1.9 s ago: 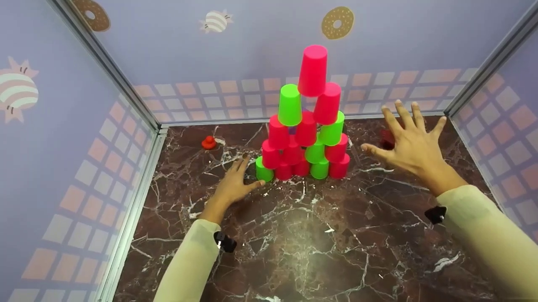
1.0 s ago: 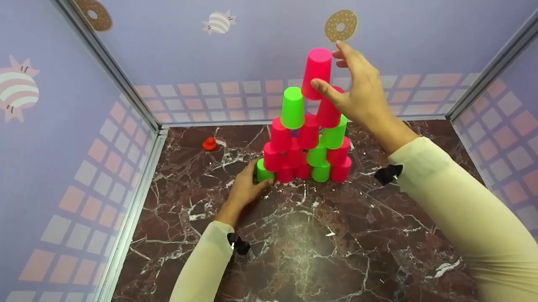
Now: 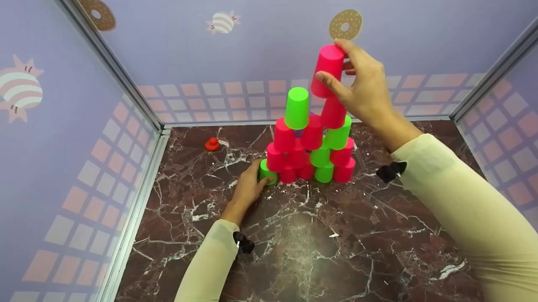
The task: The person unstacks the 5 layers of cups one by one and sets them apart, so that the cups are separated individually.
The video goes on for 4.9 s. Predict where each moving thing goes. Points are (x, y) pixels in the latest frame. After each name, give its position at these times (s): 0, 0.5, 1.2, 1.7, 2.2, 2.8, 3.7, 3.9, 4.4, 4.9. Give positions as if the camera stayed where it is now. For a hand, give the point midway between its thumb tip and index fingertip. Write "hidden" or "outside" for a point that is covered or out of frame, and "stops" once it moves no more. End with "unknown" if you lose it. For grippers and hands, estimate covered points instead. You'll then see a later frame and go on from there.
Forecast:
pink plastic cup: (327, 70) (383, 67) (403, 151) (384, 169) (380, 171) stops
pink plastic cup: (333, 113) (333, 113) (333, 113) (333, 113) (333, 113) (333, 113) (333, 113) (335, 106) (339, 103) (369, 100)
right hand: (324, 55) (381, 51) (401, 140) (384, 161) (380, 163) (377, 158) (343, 95) (333, 95) (337, 93) (367, 88)

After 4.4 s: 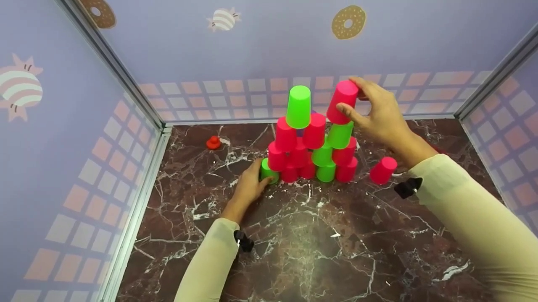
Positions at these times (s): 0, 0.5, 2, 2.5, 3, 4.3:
pink plastic cup: (342, 102) (372, 99) (405, 167) (403, 169) (402, 168) hidden
right hand: (339, 91) (371, 87) (406, 159) (403, 162) (401, 160) (318, 91)

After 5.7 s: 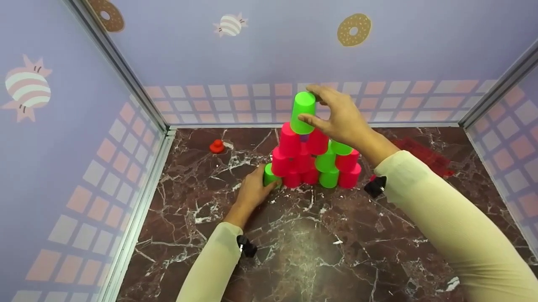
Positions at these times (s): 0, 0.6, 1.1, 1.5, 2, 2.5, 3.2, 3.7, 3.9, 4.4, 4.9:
green plastic cup: (303, 112) (314, 108) (344, 103) (370, 104) (406, 112) (429, 136) (445, 166) (435, 178) stops
right hand: (299, 101) (311, 97) (342, 93) (368, 94) (403, 103) (426, 126) (442, 155) (431, 168) (429, 171) (428, 171) (432, 162)

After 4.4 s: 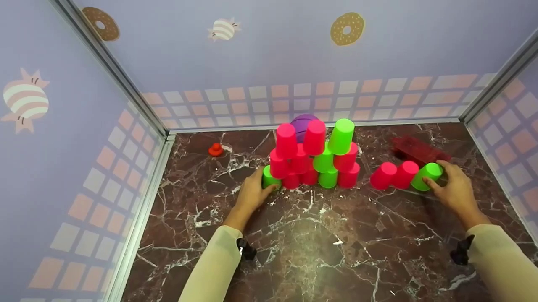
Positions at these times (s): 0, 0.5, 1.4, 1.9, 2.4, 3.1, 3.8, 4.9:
green plastic cup: (340, 137) (340, 137) (340, 137) (340, 137) (342, 135) (386, 139) (396, 173) (387, 194)
right hand: (428, 168) (431, 159) (376, 121) (343, 123) (341, 125) (386, 129) (396, 162) (387, 186)

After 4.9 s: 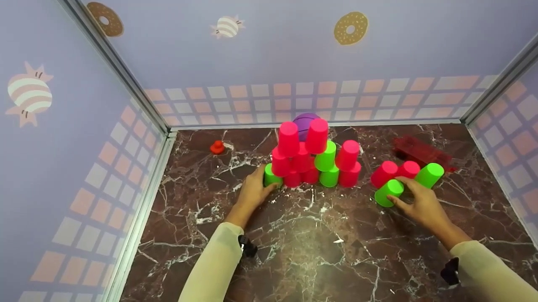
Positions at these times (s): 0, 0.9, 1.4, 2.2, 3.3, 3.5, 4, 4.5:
pink plastic cup: (317, 137) (317, 137) (317, 137) (316, 135) (361, 141) (375, 146) (405, 167) (420, 178)
right hand: (388, 185) (388, 163) (342, 135) (312, 129) (360, 132) (374, 138) (405, 156) (420, 167)

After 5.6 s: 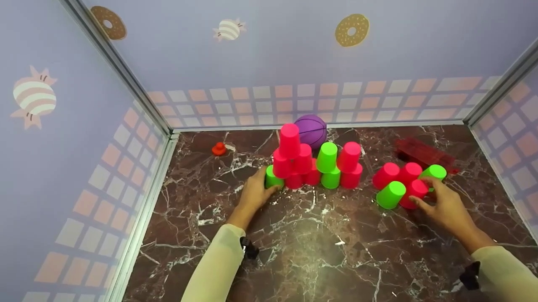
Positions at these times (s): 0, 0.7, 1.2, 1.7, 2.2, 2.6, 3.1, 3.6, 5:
pink plastic cup: (289, 141) (289, 141) (289, 141) (289, 141) (289, 141) (289, 141) (290, 139) (294, 139) (364, 141)
right hand: (413, 185) (412, 184) (414, 174) (384, 149) (335, 132) (303, 131) (284, 130) (287, 129) (362, 131)

